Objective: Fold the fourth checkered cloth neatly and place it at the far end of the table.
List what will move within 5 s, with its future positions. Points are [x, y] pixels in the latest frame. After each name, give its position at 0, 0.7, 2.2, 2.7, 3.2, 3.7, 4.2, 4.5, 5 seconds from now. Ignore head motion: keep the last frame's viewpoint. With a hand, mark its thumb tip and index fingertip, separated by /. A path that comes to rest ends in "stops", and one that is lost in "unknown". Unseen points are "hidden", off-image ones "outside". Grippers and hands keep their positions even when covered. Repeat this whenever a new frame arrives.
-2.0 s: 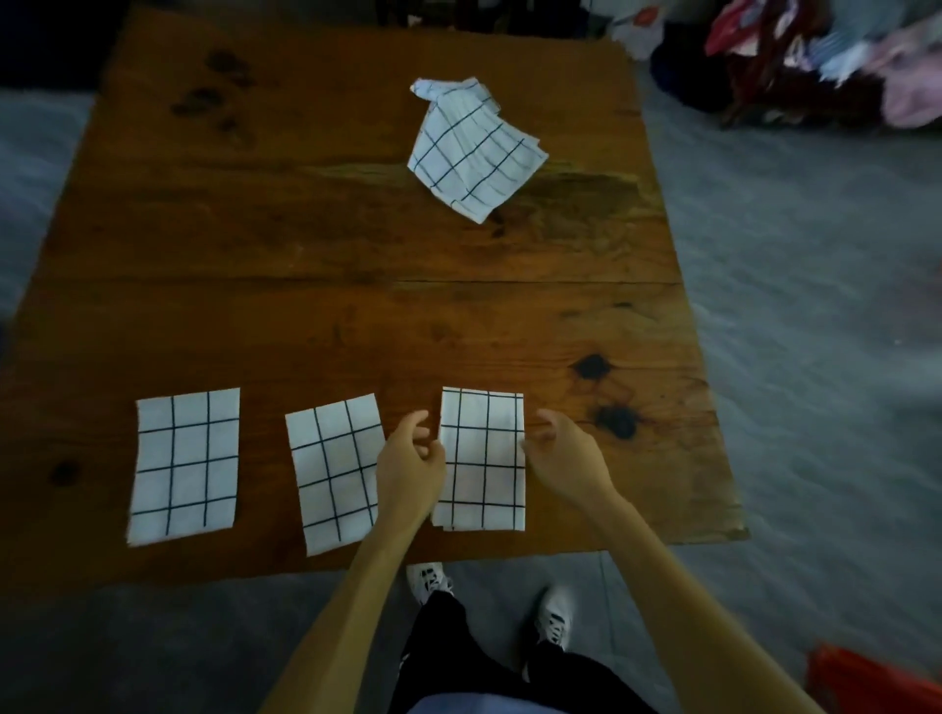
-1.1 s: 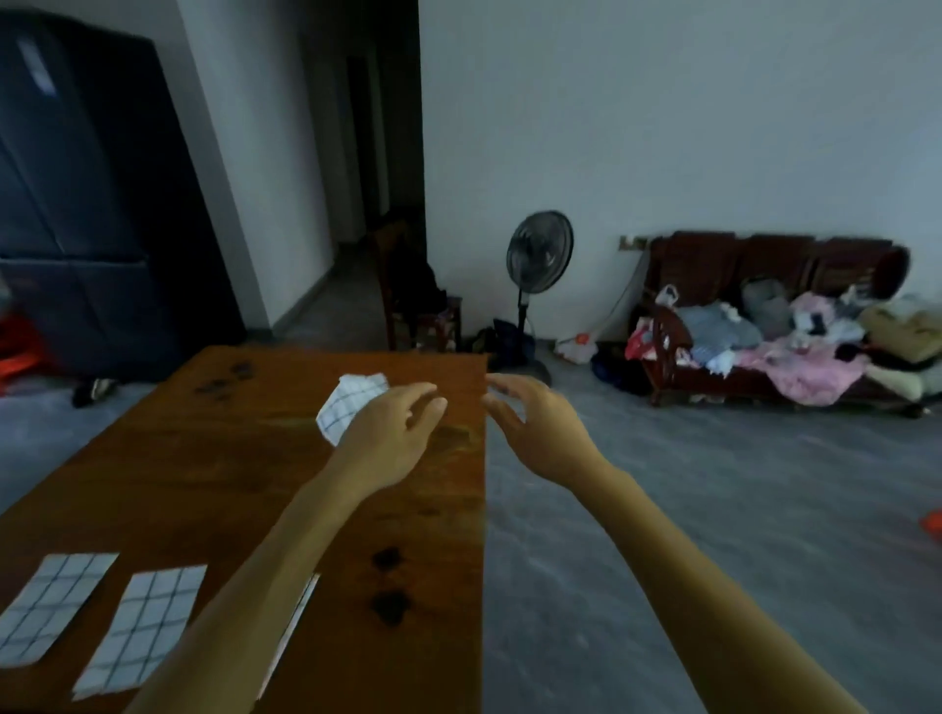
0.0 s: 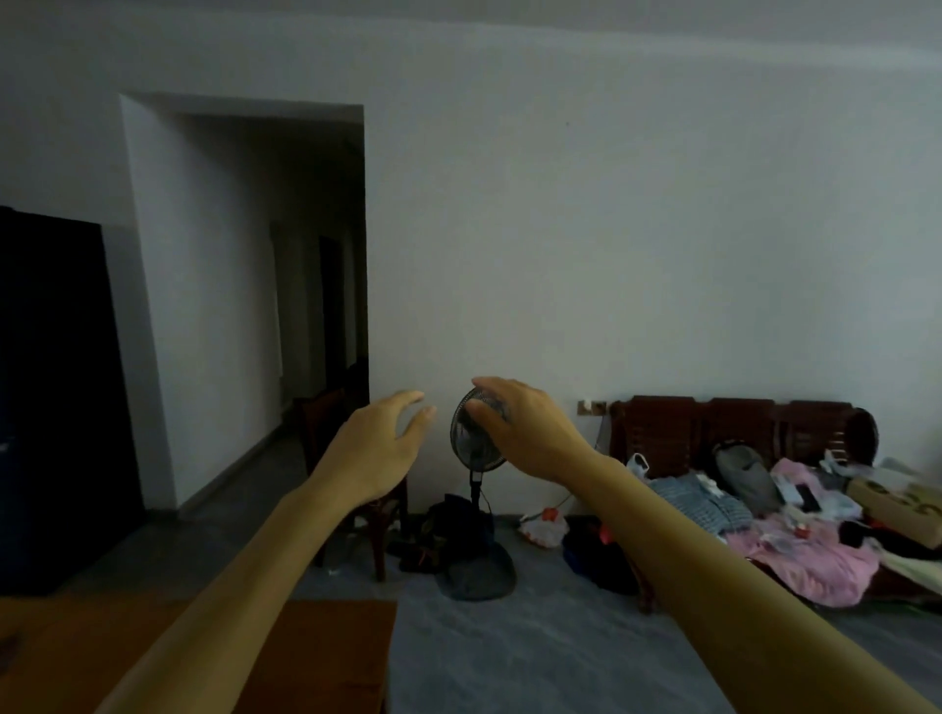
white checkered cloth: outside outside outside outside outside outside outside [150, 662] [165, 610]
left hand: [432, 407]/[424, 385] [487, 360]/[473, 353] [304, 360]/[287, 364] [229, 431]/[207, 442] [206, 545]/[191, 571] [185, 642]/[179, 667] [172, 630]/[176, 652] [173, 572]/[164, 599] [155, 581]/[142, 579]
right hand: [470, 398]/[473, 374] [505, 350]/[499, 339] [307, 354]/[294, 350] [226, 420]/[207, 420] [183, 529]/[160, 544] [174, 641]/[133, 675] [130, 652]/[146, 634] [112, 610]/[136, 593] [132, 547]/[107, 544]

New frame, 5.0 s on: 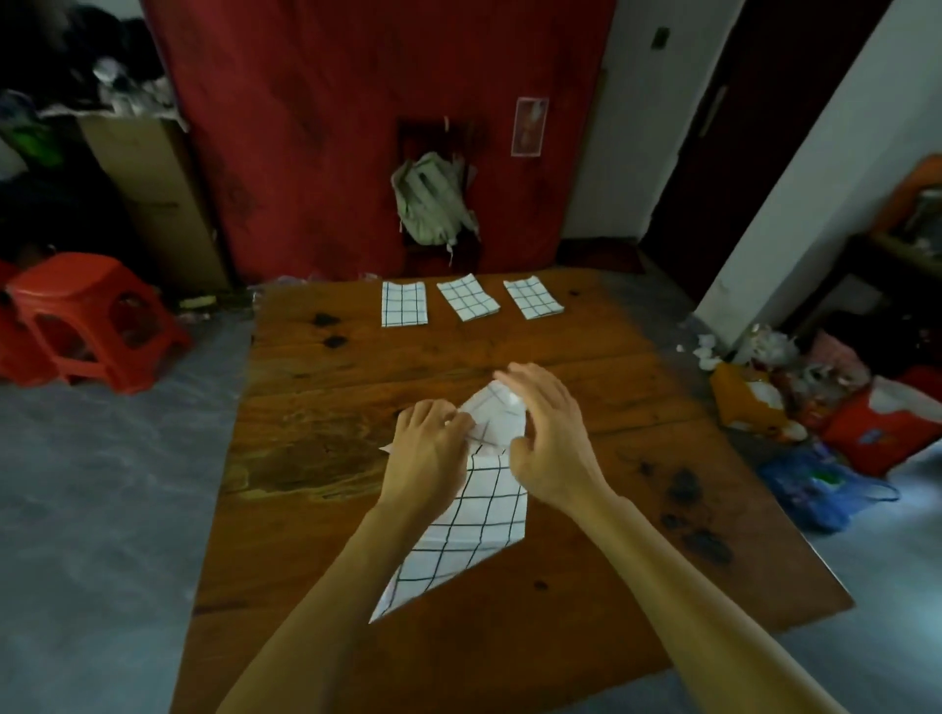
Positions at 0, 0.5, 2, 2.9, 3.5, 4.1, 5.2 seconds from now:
white checkered cloth: [474, 501] [457, 480] [551, 342] [498, 497] [493, 515] [490, 551] [460, 504]
left hand: [460, 444]/[467, 427] [465, 387]/[481, 369] [486, 312]/[494, 308] [461, 530]/[456, 491] [418, 555]/[428, 564] [403, 603]/[412, 600] [391, 457]/[375, 442]
right hand: [516, 434]/[497, 369] [483, 388]/[465, 346] [655, 319]/[657, 297] [564, 507]/[556, 510] [572, 523]/[568, 524] [586, 544]/[580, 557] [468, 486]/[466, 465]

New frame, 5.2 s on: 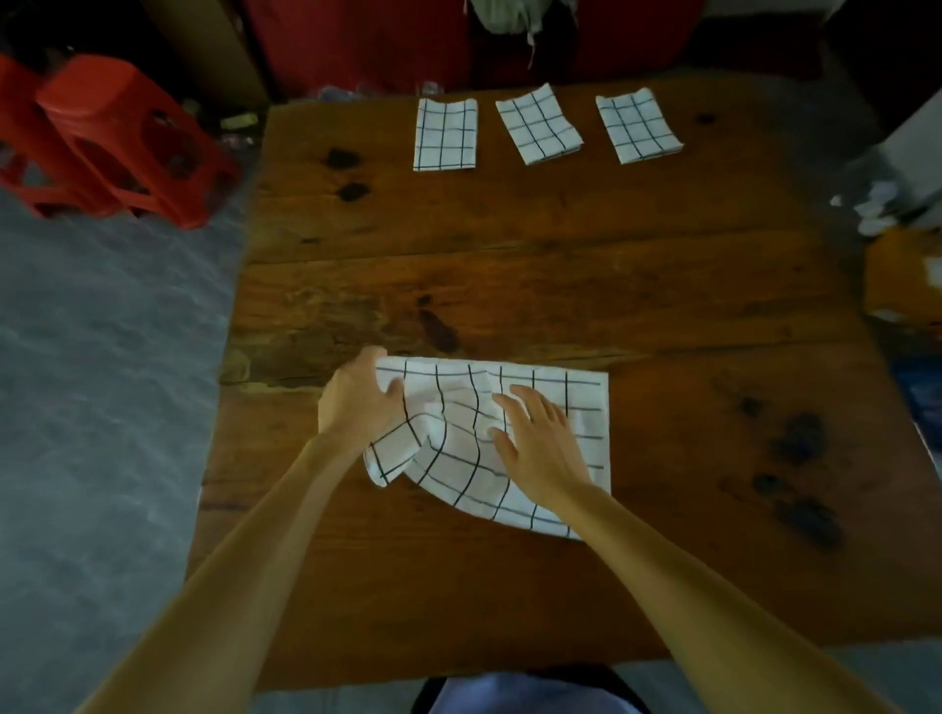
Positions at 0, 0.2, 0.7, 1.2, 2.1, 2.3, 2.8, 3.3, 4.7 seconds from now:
white checkered cloth: [483, 437] [480, 444] [482, 447] [472, 458] [456, 461] [454, 461] [452, 473] stops
left hand: [397, 375]/[380, 350] [360, 400]/[341, 388] [409, 504]/[397, 479] [368, 487]/[346, 519] [350, 558]/[315, 482] [334, 560]/[302, 483] [385, 521]/[375, 472] [437, 535]/[425, 477] [440, 525]/[417, 470]
right hand: [492, 424]/[495, 390] [479, 472]/[489, 432] [468, 538]/[500, 473] [498, 531]/[501, 461] [508, 527]/[507, 463] [500, 525]/[489, 463] [484, 537]/[465, 485] [471, 522]/[496, 466] [454, 492]/[462, 446]

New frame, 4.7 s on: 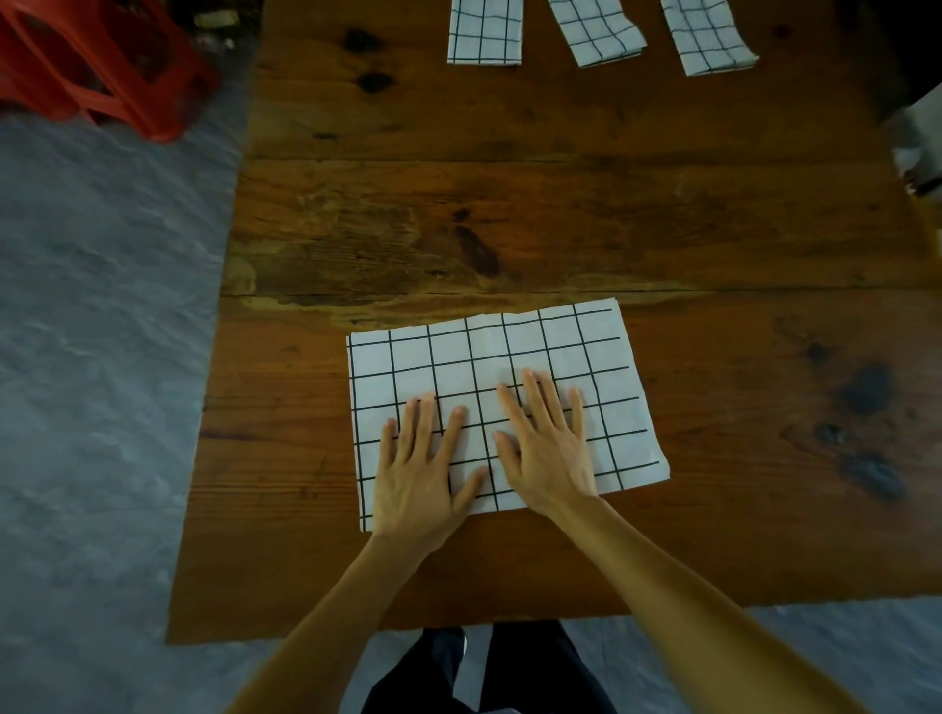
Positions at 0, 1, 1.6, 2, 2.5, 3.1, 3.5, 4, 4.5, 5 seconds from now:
left hand: [482, 463]/[455, 404] [461, 459]/[439, 401] [459, 457]/[439, 402] [455, 457]/[438, 404] [488, 431]/[472, 388] [479, 450]/[465, 398] [426, 466]/[414, 417] [508, 519]/[493, 483] [498, 491]/[495, 484] [491, 478]/[494, 465]
right hand: [497, 429]/[504, 380] [498, 427]/[500, 377] [545, 437]/[548, 385] [560, 433]/[567, 387] [461, 461]/[486, 383] [558, 430]/[577, 378] [589, 436]/[605, 387] [559, 454]/[591, 403] [531, 502]/[547, 438] [537, 483]/[531, 449]

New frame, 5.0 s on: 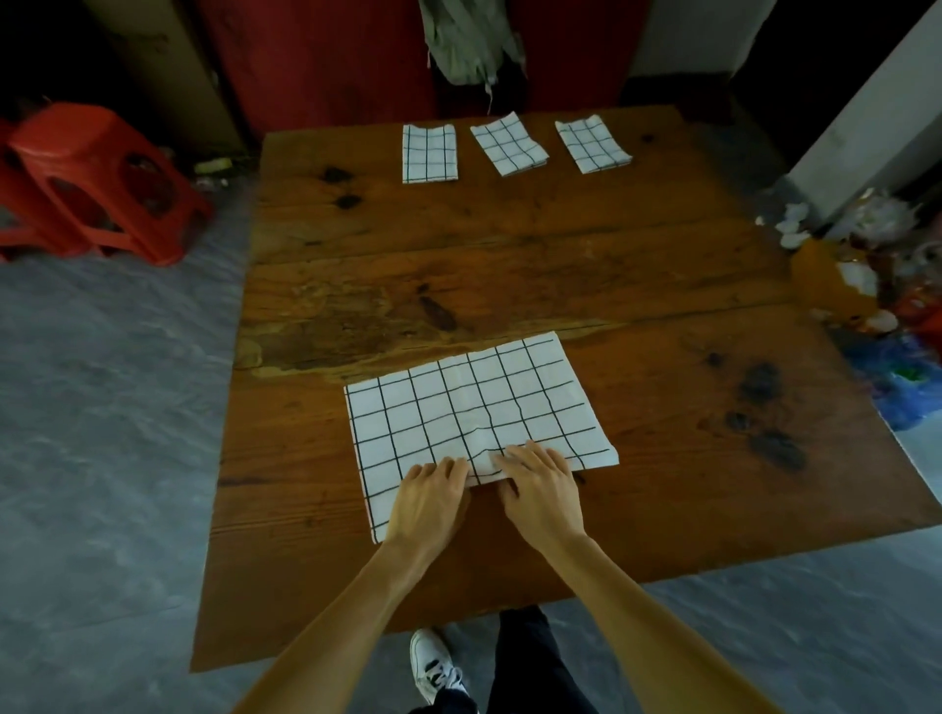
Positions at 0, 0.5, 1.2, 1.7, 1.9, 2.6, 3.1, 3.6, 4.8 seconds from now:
white checkered cloth: [473, 425] [478, 419] [554, 389] [606, 355] [599, 344] [581, 352] [575, 317] [585, 293] [586, 315]
left hand: [465, 483]/[466, 473] [453, 387]/[454, 382] [480, 315]/[493, 317] [614, 299]/[600, 258] [609, 278]/[608, 291] [622, 259]/[620, 253] [547, 207]/[553, 212] [539, 192]/[542, 201] [587, 213]/[591, 196]
right hand: [504, 486]/[496, 458] [546, 373]/[509, 352] [631, 295]/[613, 273] [658, 281]/[614, 262] [653, 256]/[624, 247] [633, 250]/[617, 264] [675, 235]/[665, 239] [717, 207]/[719, 175] [701, 225]/[706, 166]

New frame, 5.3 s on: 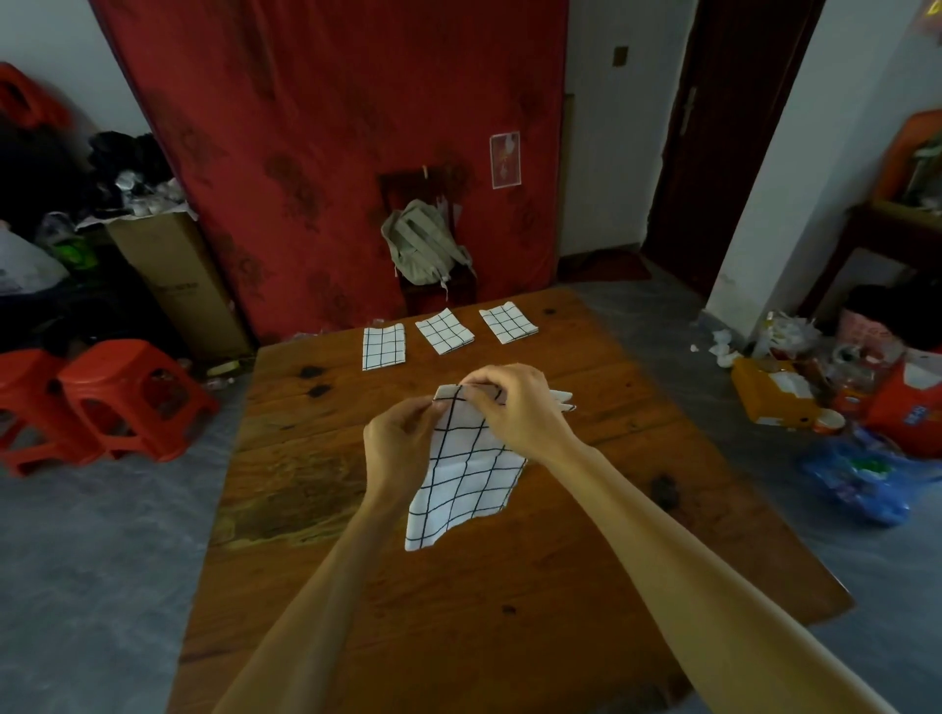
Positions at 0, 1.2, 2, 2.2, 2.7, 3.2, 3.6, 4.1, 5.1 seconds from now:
white checkered cloth: [468, 462] [514, 423] [508, 411] [493, 440] [491, 410] [458, 450] [443, 438] [452, 409] [464, 425]
left hand: [442, 405]/[448, 399] [484, 400]/[465, 375] [459, 427]/[459, 422] [472, 391]/[478, 386] [438, 451]/[440, 452] [440, 386]/[444, 399] [410, 381]/[416, 387] [407, 373]/[416, 375] [429, 379]/[431, 396]
right hand: [460, 385]/[456, 381] [505, 366]/[501, 358] [497, 341]/[493, 333] [483, 372]/[476, 359] [491, 344]/[489, 332] [479, 377]/[488, 350] [505, 386]/[501, 376] [514, 351]/[509, 340] [524, 357]/[530, 327]

